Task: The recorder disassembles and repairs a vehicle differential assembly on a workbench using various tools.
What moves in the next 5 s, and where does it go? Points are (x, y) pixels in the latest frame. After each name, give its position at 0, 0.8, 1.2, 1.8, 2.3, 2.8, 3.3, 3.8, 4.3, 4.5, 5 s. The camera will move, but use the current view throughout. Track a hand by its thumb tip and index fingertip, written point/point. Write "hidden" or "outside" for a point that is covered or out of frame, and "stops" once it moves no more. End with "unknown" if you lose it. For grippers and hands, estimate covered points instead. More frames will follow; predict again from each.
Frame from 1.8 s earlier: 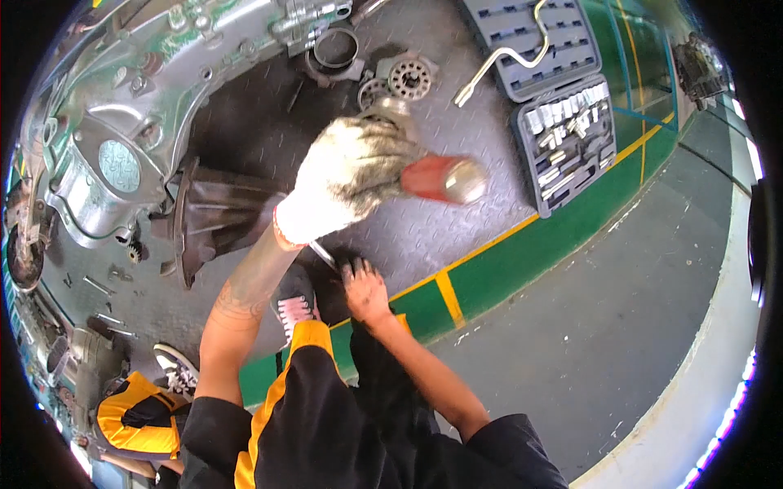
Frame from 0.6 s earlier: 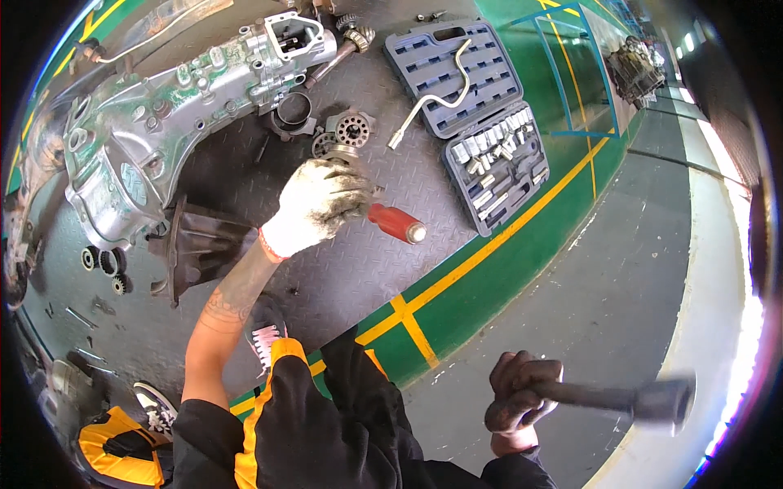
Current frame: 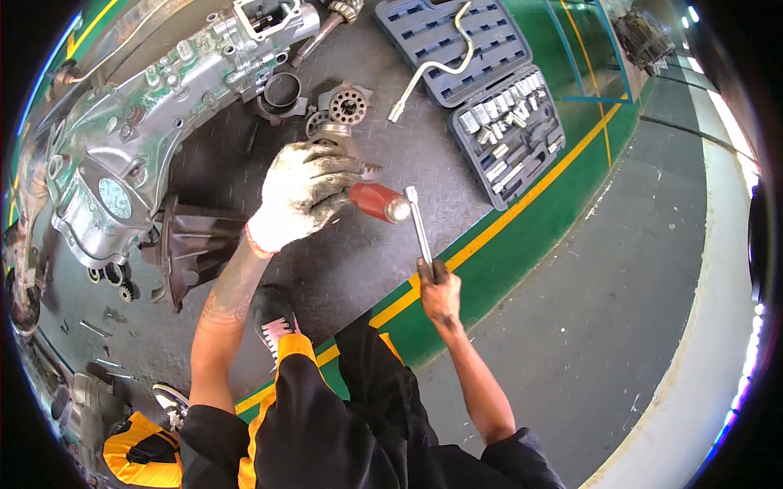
red-handled screwdriver: (365, 197) (403, 184) (461, 199) hidden hidden (398, 202) stops
steel L-shaped socket wrench: (421, 232) (324, 272) stops
toothed steel ring gear: (362, 171) (331, 176) (332, 172) (331, 175) (327, 196) (309, 211) (318, 204) (331, 222) (378, 288) (437, 245) (415, 217)
flanged differential case: (335, 138) (328, 155) (328, 153) (330, 155) (338, 194) (312, 217) (320, 222) (303, 211) (303, 211) (304, 219) (289, 221)
left hand: (342, 200)/(357, 177) (346, 199)/(296, 152) (353, 198)/(302, 149) (346, 202)/(271, 157) (340, 240)/(291, 164) (304, 249)/(274, 183) (340, 226)/(310, 161) (323, 225)/(299, 180) (332, 271)/(320, 233) (313, 227)/(299, 181) (298, 235)/(275, 223)
right hand: (419, 266)/(427, 273) (449, 156)/(401, 169) (519, 172)/(469, 181) (359, 182)/(375, 149) (334, 252)/(353, 155) (347, 233)/(338, 240) (342, 229)/(342, 224) (319, 254)/(358, 224) (395, 284)/(398, 275) (452, 248)/(458, 245) (387, 248)/(406, 236)

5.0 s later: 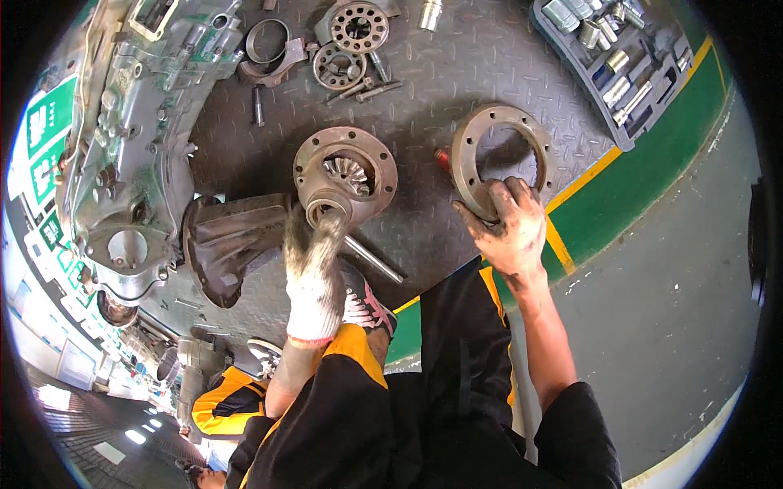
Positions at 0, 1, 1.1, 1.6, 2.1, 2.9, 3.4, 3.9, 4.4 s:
flanged differential case: (341, 180) (341, 249) (350, 237) (367, 242) (402, 248) (437, 240) (420, 239) (422, 243) (442, 265)
left hand: (326, 218)/(312, 195) (277, 262)/(314, 232) (286, 250)/(328, 219) (319, 237)/(365, 205) (358, 226)/(371, 211) (415, 279)/(409, 247) (403, 293)/(405, 255) (403, 248)/(391, 208) (423, 273)/(400, 230)
right hand: (465, 208)/(489, 194) (375, 275)/(378, 212) (380, 278)/(395, 207) (403, 277)/(416, 220) (409, 278)/(444, 242) (450, 274)/(477, 239) (411, 269)/(443, 240) (414, 278)/(422, 251) (443, 303)/(464, 245)

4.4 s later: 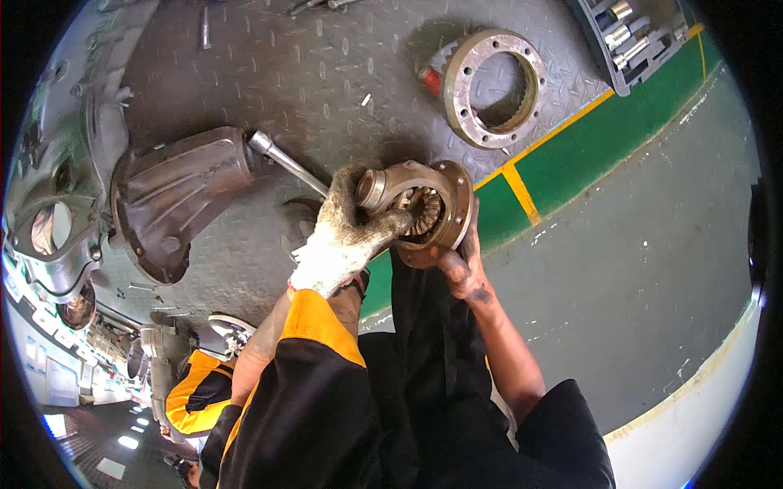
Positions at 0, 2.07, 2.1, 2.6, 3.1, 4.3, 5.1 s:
flanged differential case: (420, 209) (341, 141) (338, 140) (334, 138) (345, 138) (358, 143) (374, 153)
left hand: (405, 216)/(374, 169) (345, 193)/(295, 141) (344, 191)/(294, 139) (340, 187)/(293, 132) (328, 190)/(300, 134) (315, 152)/(324, 136) (316, 171)/(336, 142)
right hand: (432, 250)/(449, 183) (408, 197)/(419, 165) (416, 197)/(421, 171) (365, 197)/(364, 160) (354, 183)/(349, 176) (371, 187)/(370, 197) (393, 206)/(390, 190)

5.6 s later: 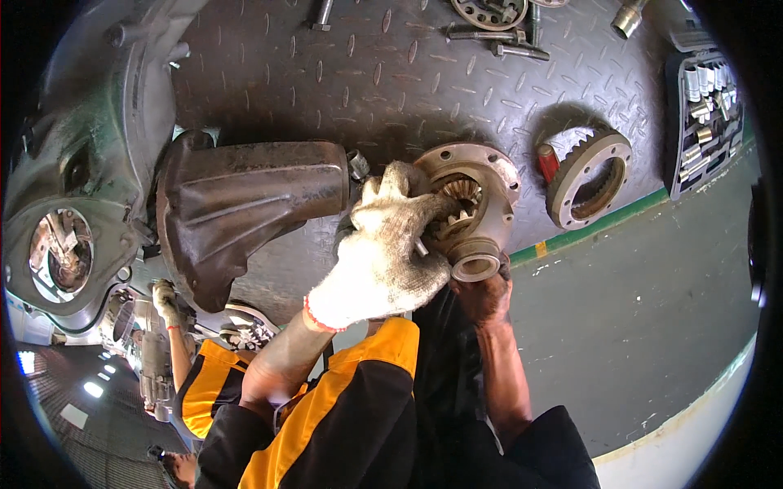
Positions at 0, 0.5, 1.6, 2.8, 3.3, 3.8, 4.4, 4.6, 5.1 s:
toothed steel ring gear: (589, 180) (589, 180) (589, 180) (589, 180) (589, 180) (561, 144) (564, 143) (560, 135) (569, 151)
flanged differential case: (467, 205) (462, 207) (419, 196) (426, 194) (444, 181) (458, 186) (462, 188) (460, 181) (468, 191)
left hand: (433, 253)/(444, 203) (469, 291)/(461, 193) (386, 238)/(379, 171) (406, 240)/(381, 171) (423, 224)/(396, 161) (440, 221)/(412, 161) (458, 217)/(418, 145) (457, 211)/(414, 147) (446, 214)/(449, 181)
right hand: (474, 262)/(457, 244) (448, 279)/(456, 229) (436, 275)/(438, 228) (442, 264)/(452, 219) (463, 259)/(487, 225) (578, 182)/(603, 185) (589, 183)/(592, 171) (586, 181)/(595, 175) (521, 195)/(550, 172)

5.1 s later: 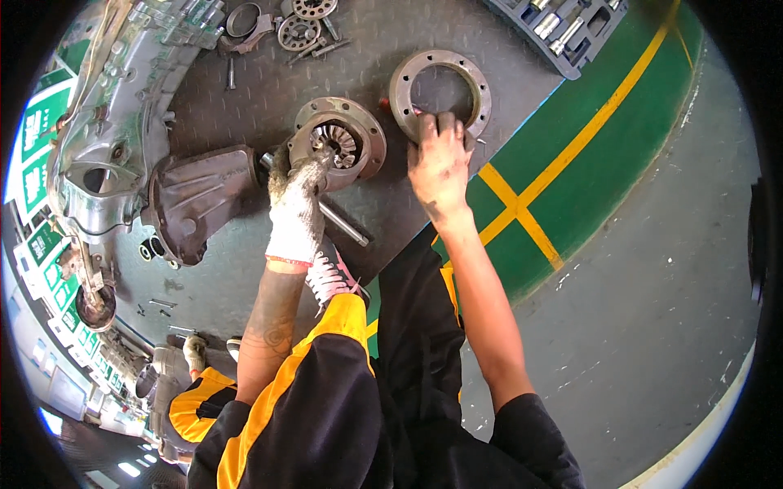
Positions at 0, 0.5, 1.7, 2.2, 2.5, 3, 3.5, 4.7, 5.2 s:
toothed steel ring gear: (440, 98) (440, 101) (443, 232) (420, 251) (437, 254) (368, 281) (313, 250) (316, 255) (346, 213)
left hand: (320, 165)/(313, 141) (281, 149)/(297, 135) (363, 234)/(367, 196) (356, 267)/(370, 241) (373, 280)/(392, 237) (270, 259)/(302, 243) (187, 217)/(226, 152) (240, 226)/(253, 182) (309, 213)/(277, 166)
right hand: (413, 149)/(421, 116) (413, 149)/(423, 114) (522, 226)/(492, 230) (486, 197)/(474, 231) (500, 205)/(486, 221) (456, 246)/(412, 264) (340, 190)/(344, 167) (352, 191)/(339, 203) (414, 204)/(382, 191)

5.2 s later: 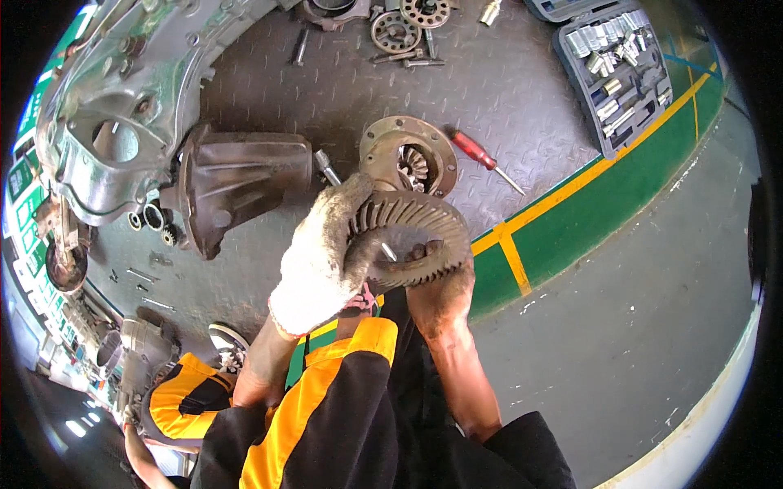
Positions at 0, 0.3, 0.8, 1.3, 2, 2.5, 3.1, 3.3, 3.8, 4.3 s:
red-handled screwdriver: (486, 160) (486, 160) (486, 160) (486, 160) (482, 157) (497, 182) stops
steel L-shaped socket wrench: (333, 177) (333, 177) (333, 177) (333, 177) (333, 177) (333, 177) (502, 287) (579, 289) (574, 239) (481, 182)
toothed steel ring gear: (404, 238) (401, 208) (410, 182) (424, 154) (425, 160) (414, 158) stops
flanged differential case: (405, 161) (405, 161) (405, 161) (420, 171) (419, 165) (414, 158) stops
left hand: (382, 239)/(365, 185) (366, 200)/(350, 147) (386, 169)/(373, 118) (398, 162)/(388, 113) (367, 151)/(372, 127) (363, 147)/(362, 124) (357, 127)/(361, 96) (362, 129)/(366, 97) (365, 130)/(367, 105) (370, 122)/(368, 107)
right hand: (462, 241)/(433, 221) (466, 224)/(441, 201) (462, 206)/(439, 181) (501, 210)/(501, 200) (489, 167)/(494, 155) (406, 233)/(420, 222) (473, 304)/(469, 316) (500, 273)/(484, 287) (460, 251)/(467, 258) (441, 220)/(450, 233)

